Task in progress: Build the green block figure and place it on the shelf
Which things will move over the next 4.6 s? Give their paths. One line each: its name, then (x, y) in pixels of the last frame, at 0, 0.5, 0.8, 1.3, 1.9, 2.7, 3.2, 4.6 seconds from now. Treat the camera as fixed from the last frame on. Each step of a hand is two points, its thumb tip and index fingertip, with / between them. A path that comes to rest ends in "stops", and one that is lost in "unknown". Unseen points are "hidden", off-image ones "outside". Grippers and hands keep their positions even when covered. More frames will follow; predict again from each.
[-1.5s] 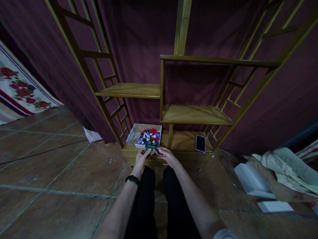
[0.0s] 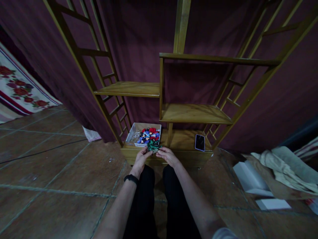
green block figure: (154, 146) (153, 146) (152, 148) (151, 148) (155, 145) (154, 143) (154, 144) (160, 148)
left hand: (153, 153)/(152, 146) (154, 152)/(153, 146) (152, 152)/(152, 148) (150, 151)/(149, 150) (151, 150)/(152, 148) (153, 152)/(152, 147) (154, 153)/(152, 148) (157, 156)/(156, 155)
right hand: (159, 152)/(158, 150) (158, 151)/(157, 148) (156, 154)/(154, 151) (158, 151)/(157, 147) (159, 149)/(158, 145) (159, 150)/(159, 145) (159, 151)/(160, 147) (161, 151)/(163, 146)

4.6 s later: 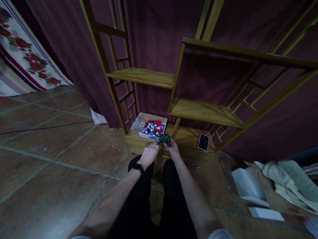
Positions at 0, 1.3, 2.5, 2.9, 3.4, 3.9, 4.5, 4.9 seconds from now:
green block figure: (164, 141) (163, 139) (159, 135) (158, 135) (159, 135) (159, 135) (160, 137) (161, 137)

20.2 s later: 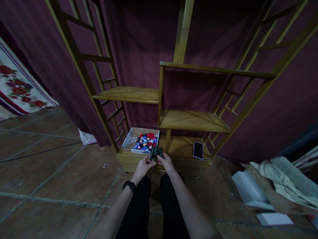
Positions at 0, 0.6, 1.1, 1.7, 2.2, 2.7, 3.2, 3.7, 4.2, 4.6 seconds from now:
green block figure: (156, 153) (156, 153) (155, 154) (157, 154) (158, 157) (160, 158) (160, 159) (151, 151) stops
left hand: (156, 163)/(153, 159) (155, 163)/(151, 162) (153, 162)/(151, 159) (152, 161)/(150, 159) (150, 164)/(152, 160) (151, 166)/(154, 161) (151, 166)/(153, 161) (150, 159)/(150, 158) stops

